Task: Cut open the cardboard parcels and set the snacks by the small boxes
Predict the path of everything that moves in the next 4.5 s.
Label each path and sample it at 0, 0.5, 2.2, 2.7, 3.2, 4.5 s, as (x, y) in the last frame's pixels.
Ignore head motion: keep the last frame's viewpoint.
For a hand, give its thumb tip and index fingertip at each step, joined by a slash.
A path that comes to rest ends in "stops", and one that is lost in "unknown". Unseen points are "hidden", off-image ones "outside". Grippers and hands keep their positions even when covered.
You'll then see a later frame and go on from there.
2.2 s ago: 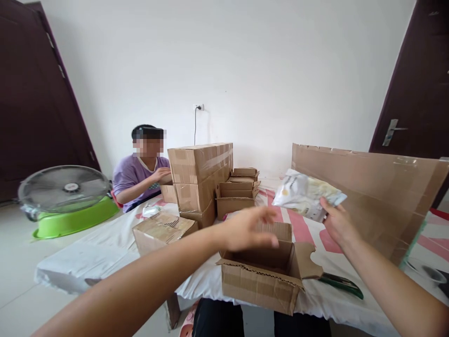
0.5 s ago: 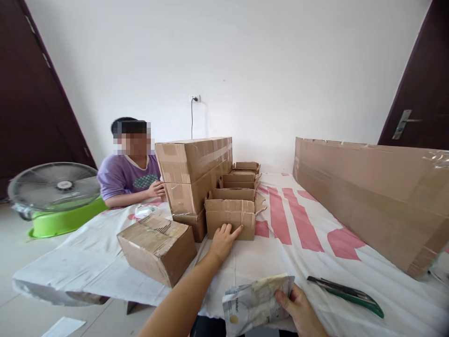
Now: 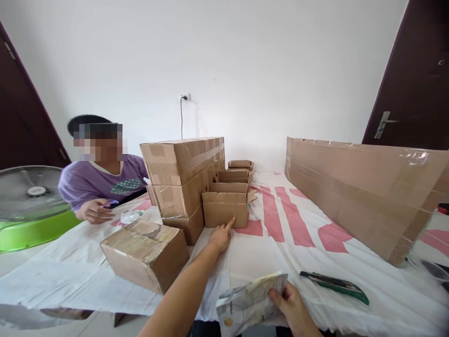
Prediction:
white snack pouch: (251, 303) (247, 296) (219, 231) stops
left hand: (231, 233)/(234, 220) (241, 296)/(241, 280) unknown
right hand: (273, 291)/(265, 283) (272, 287)/(267, 275) (270, 290)/(268, 284) (270, 290)/(268, 284) (270, 291)/(268, 286) (250, 295)/(248, 297)

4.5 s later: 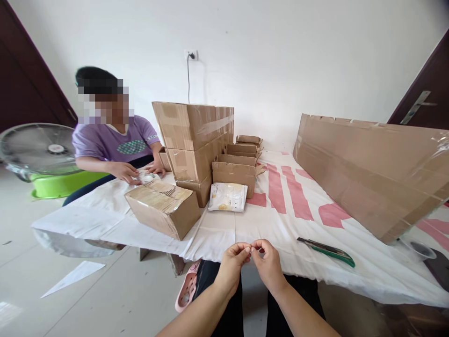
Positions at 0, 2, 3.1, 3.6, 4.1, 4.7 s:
small taped parcel with torn top: (163, 209) (261, 233) (268, 230) (271, 236) stops
green utility knife: (328, 251) (328, 251) (322, 236) (268, 200) (295, 206) (332, 210)
left hand: (253, 247)/(251, 250) (273, 296)/(271, 253) (245, 249)/(235, 214) (244, 255)/(240, 216) (246, 253)/(240, 216) (247, 252)/(240, 216)
right hand: (253, 248)/(251, 249) (274, 263)/(293, 230) (324, 237)/(321, 230) (265, 202)/(255, 199) (300, 207)/(281, 209) (337, 211)/(317, 212)

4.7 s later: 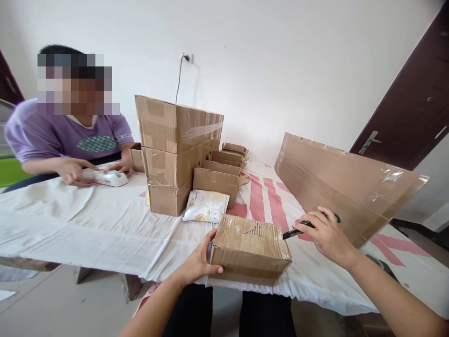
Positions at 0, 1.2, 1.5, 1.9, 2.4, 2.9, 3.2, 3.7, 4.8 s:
green utility knife: (309, 226) (295, 224) (299, 224) (305, 236) (310, 266) stops
right hand: (313, 226)/(296, 227) (298, 224)/(283, 228) (301, 226)/(285, 228) (308, 238)/(299, 231) (294, 236)/(286, 233) (284, 235)/(280, 243) (281, 239)/(274, 246) (284, 240)/(274, 246) (286, 231)/(283, 238)

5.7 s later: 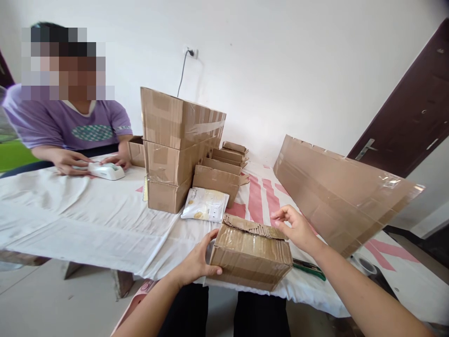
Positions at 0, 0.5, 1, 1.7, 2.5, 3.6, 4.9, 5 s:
small taped parcel with torn top: (251, 253) (248, 257) (248, 256) (250, 264) (250, 264) (252, 257) (246, 256) (247, 256)
right hand: (276, 223)/(277, 217) (246, 227)/(241, 215) (244, 226)/(240, 215) (244, 231)/(249, 219) (247, 228)/(250, 222) (289, 237)/(296, 232) (330, 293)/(335, 295) (331, 292)/(335, 292)

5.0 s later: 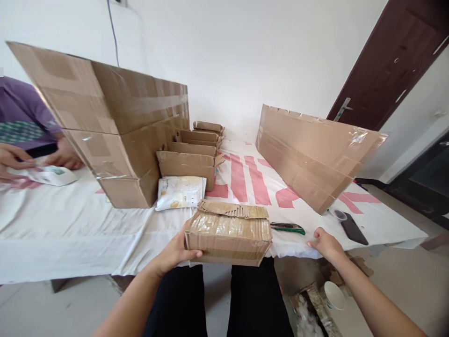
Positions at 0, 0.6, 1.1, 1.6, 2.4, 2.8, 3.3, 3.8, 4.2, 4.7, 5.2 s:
small taped parcel with torn top: (229, 232) (232, 239) (227, 233) (234, 227) (229, 242) (207, 222) (200, 219) (200, 219) (200, 219) (200, 213) (182, 198)
yellow snack box: hidden (228, 239) (228, 239) (228, 239) (218, 229) (253, 179) (254, 175) (224, 166) hidden (274, 234) (258, 227)
left hand: (202, 250)/(204, 222) (193, 242)/(199, 237) (188, 247)/(199, 254) (186, 251)/(201, 256) (198, 247)/(192, 209) (185, 222)/(179, 186) (213, 186)/(210, 159) (212, 166)/(208, 159) (248, 200)/(239, 168) (218, 249)/(229, 231) (179, 225)/(196, 216)
right hand: (309, 243)/(312, 242) (285, 221)/(285, 224) (239, 236)/(232, 232) (246, 226)/(241, 211) (237, 220)/(240, 205) (255, 186)/(259, 176) (248, 173)/(254, 164) (248, 182)/(256, 167) (267, 208)/(259, 188) (278, 239)/(267, 228) (265, 237)/(255, 225)

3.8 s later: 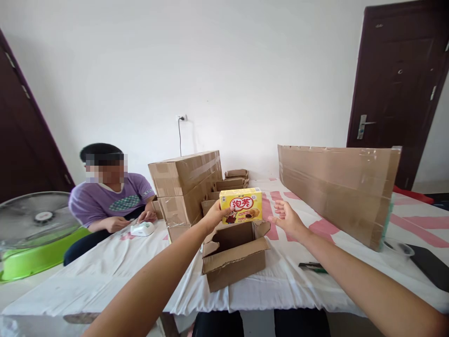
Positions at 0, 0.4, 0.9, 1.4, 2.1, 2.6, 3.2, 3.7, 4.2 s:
small taped parcel with torn top: (235, 255) (235, 255) (234, 249) (220, 237) (223, 225) (221, 225) (221, 220) stops
yellow snack box: (241, 207) (271, 218) (292, 263) (280, 261) (277, 266) (247, 263) (238, 251) (234, 251) hidden
left hand: (238, 207)/(235, 202) (260, 229)/(255, 206) (253, 289)/(262, 269) (220, 265)/(232, 255) (225, 249)/(234, 240) (224, 248)/(225, 243) (211, 243)/(221, 243) (209, 252)/(223, 241) unknown
right hand: (268, 217)/(275, 202) (282, 238)/(275, 221) (312, 277)/(299, 265) (296, 274)/(286, 262) (291, 281)/(281, 264) (263, 276)/(261, 260) (247, 261)/(255, 249) (251, 259)/(251, 259) (253, 268)/(252, 267)

